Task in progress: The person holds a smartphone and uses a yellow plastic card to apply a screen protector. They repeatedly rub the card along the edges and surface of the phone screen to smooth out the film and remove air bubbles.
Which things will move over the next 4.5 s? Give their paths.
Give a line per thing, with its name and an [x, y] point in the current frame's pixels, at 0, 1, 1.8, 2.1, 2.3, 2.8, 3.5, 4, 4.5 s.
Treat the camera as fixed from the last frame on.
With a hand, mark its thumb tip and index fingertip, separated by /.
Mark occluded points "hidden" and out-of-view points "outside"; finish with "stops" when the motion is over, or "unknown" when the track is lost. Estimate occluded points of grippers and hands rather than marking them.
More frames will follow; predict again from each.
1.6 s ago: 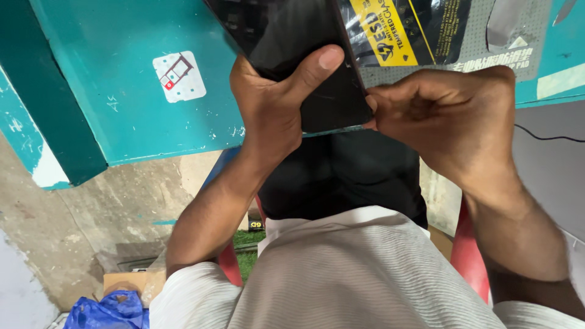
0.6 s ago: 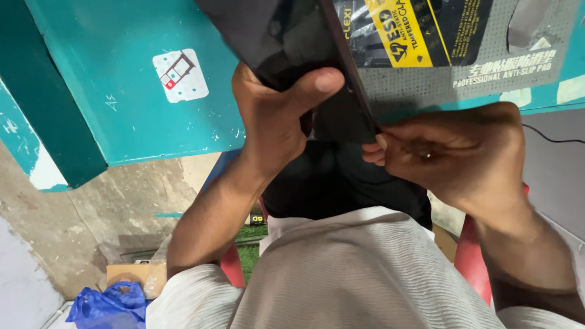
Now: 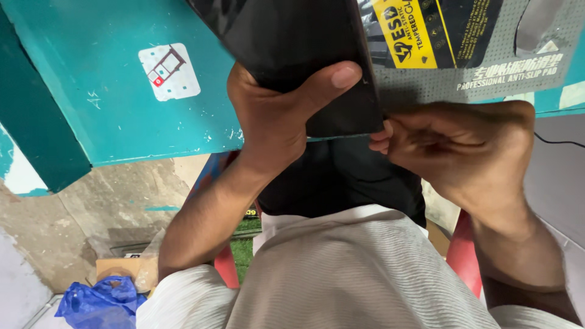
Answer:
maroon smartphone with black screen: [297, 41] [300, 53] [292, 70] [289, 69] [290, 70] [301, 69] [313, 91] [288, 73] [269, 45]
left hand: [349, 75]/[334, 49] [351, 67]/[337, 50] [339, 90]/[321, 29] [343, 93]/[327, 37] [345, 92]/[328, 35] [353, 97]/[338, 51] [353, 117]/[340, 64] [285, 124]/[302, 54] [334, 107]/[328, 65]
right hand: [383, 130]/[393, 111] [396, 106]/[383, 110] [375, 129]/[375, 115] [375, 117]/[378, 112] [372, 113]/[381, 117] [352, 32]/[365, 34] [359, 42]/[361, 28] [356, 145]/[377, 116] [371, 133]/[380, 100]

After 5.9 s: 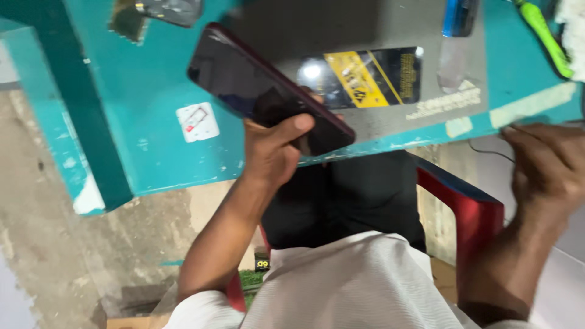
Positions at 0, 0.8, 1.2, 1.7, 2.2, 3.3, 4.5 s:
small thin metal blade: hidden hidden [388, 135] [359, 128] [343, 128] [346, 128] [356, 119]
left hand: [309, 123]/[305, 99] [320, 118]/[314, 100] [325, 116]/[316, 96] [323, 112]/[314, 95] [326, 111]/[315, 95] [329, 118]/[317, 101] [328, 115]/[315, 98]
right hand: [513, 145]/[512, 141] [368, 128]/[394, 142] [385, 126]/[402, 139] [372, 137]/[384, 142] [358, 126]/[362, 134] [360, 125]/[377, 153] [357, 125]/[385, 146]

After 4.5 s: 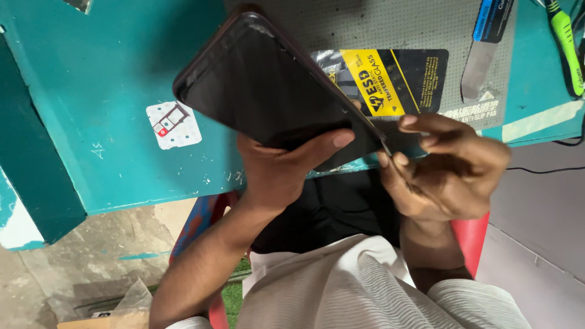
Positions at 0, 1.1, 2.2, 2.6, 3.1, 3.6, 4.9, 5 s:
maroon smartphone with black screen: [276, 90] [279, 91] [267, 88] [270, 95] [272, 115] [268, 103] stops
small thin metal blade: [393, 161] [388, 141] [374, 140] [389, 146] [425, 156] [433, 121] hidden hidden
left hand: [346, 136]/[331, 114] [343, 137]/[329, 112] [334, 127]/[321, 112] [342, 138]/[328, 110] [344, 149]/[338, 126] [334, 138]/[312, 106] [335, 135]/[319, 111] [335, 137]/[317, 110]
right hand: [379, 150]/[409, 175] [399, 138]/[401, 134] [382, 143]/[385, 137] [401, 137]/[401, 133] [403, 141]/[427, 139] [434, 127]/[446, 123] [426, 94]/[418, 87] [417, 85]/[418, 80]

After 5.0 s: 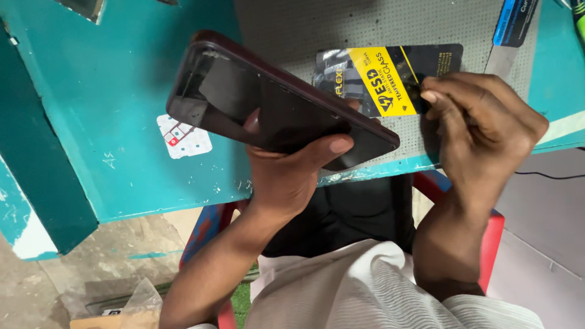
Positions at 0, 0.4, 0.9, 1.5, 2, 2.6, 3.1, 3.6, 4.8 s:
maroon smartphone with black screen: [279, 105] [287, 102] [290, 102] [294, 97] [285, 114] [283, 133] [282, 126] [277, 111] [274, 118]
small thin metal blade: hidden [422, 150] [406, 148] [412, 146] [397, 157] [393, 164] [413, 167] [397, 161] [400, 161]
left hand: [347, 144]/[330, 117] [351, 141]/[334, 113] [355, 136]/[340, 117] [359, 136]/[346, 115] [350, 149]/[338, 118] [350, 163]/[347, 132] [351, 165]/[347, 137] [352, 154]/[346, 124] [347, 154]/[330, 120]
right hand: [435, 90]/[436, 85] [432, 143]/[451, 134] [420, 146]/[436, 142] [423, 141]/[436, 142] [401, 167]/[411, 170] [398, 167]/[408, 187] [423, 163]/[434, 171] [404, 172]/[415, 191] [397, 160]/[419, 158]

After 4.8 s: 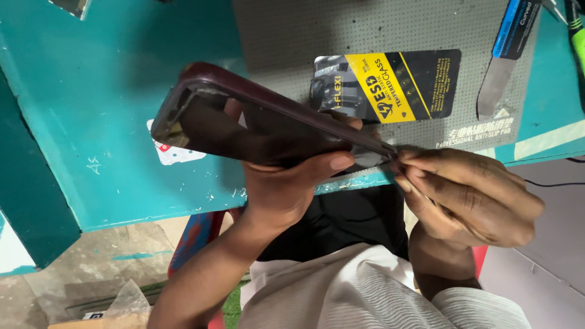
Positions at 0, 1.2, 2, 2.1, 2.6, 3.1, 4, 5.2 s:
maroon smartphone with black screen: [270, 123] [272, 115] [263, 105] [265, 103] [265, 105] [276, 109] [273, 130] [278, 134]
yellow and black plastic card: [386, 87] [386, 87] [386, 87] [386, 87] [386, 87] [386, 87] [386, 79] [409, 65]
small thin metal blade: [399, 167] [405, 163] [393, 146] [388, 145] [387, 137] [397, 153] [417, 186] [417, 190]
left hand: [345, 160]/[328, 126] [355, 159]/[343, 127] [345, 144]/[331, 117] [345, 143]/[329, 113] [338, 141]/[314, 110] [346, 145]/[336, 120] [339, 161]/[334, 154] [346, 166]/[332, 133]
right hand: [396, 166]/[418, 165] [417, 156]/[427, 154] [422, 160]/[408, 141] [416, 155]/[403, 147] [396, 132]/[405, 115] [396, 143]/[408, 123] [427, 109]/[444, 40] [440, 114]/[475, 33]

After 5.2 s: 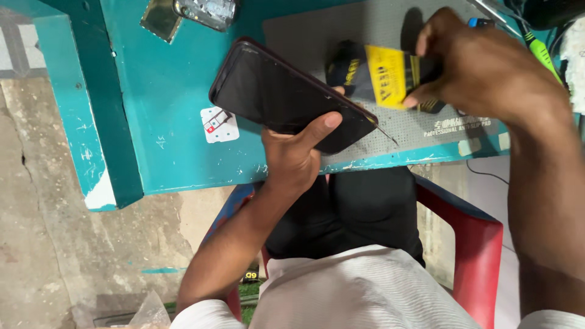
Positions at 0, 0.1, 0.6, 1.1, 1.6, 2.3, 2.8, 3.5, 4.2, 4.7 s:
maroon smartphone with black screen: [292, 97] [291, 94] [294, 86] [294, 85] [295, 88] [294, 91] [294, 92] [298, 132] [298, 138] [298, 137]
yellow and black plastic card: [388, 78] [445, 31] [480, 107] [459, 133] [464, 145] [462, 154] [470, 195] [404, 224] [416, 223] [407, 224]
small thin metal blade: [388, 136] [388, 133] [391, 122] [384, 117] hidden hidden hidden hidden hidden hidden
left hand: [337, 120]/[326, 97] [337, 116]/[328, 97] [344, 110]/[337, 93] [347, 110]/[339, 91] [347, 113]/[337, 94] [347, 117]/[339, 99] [349, 121]/[340, 102] [353, 143]/[352, 127] [351, 147]/[347, 126] [355, 142]/[355, 133]
right hand: [413, 107]/[428, 50] [439, 82]/[460, 48] [419, 103]/[450, 91] [401, 94]/[436, 100] [385, 121]/[404, 103] [394, 119]/[414, 107] [405, 143]/[401, 114] [378, 161]/[383, 150] [391, 158]/[393, 149] [385, 155]/[388, 145]

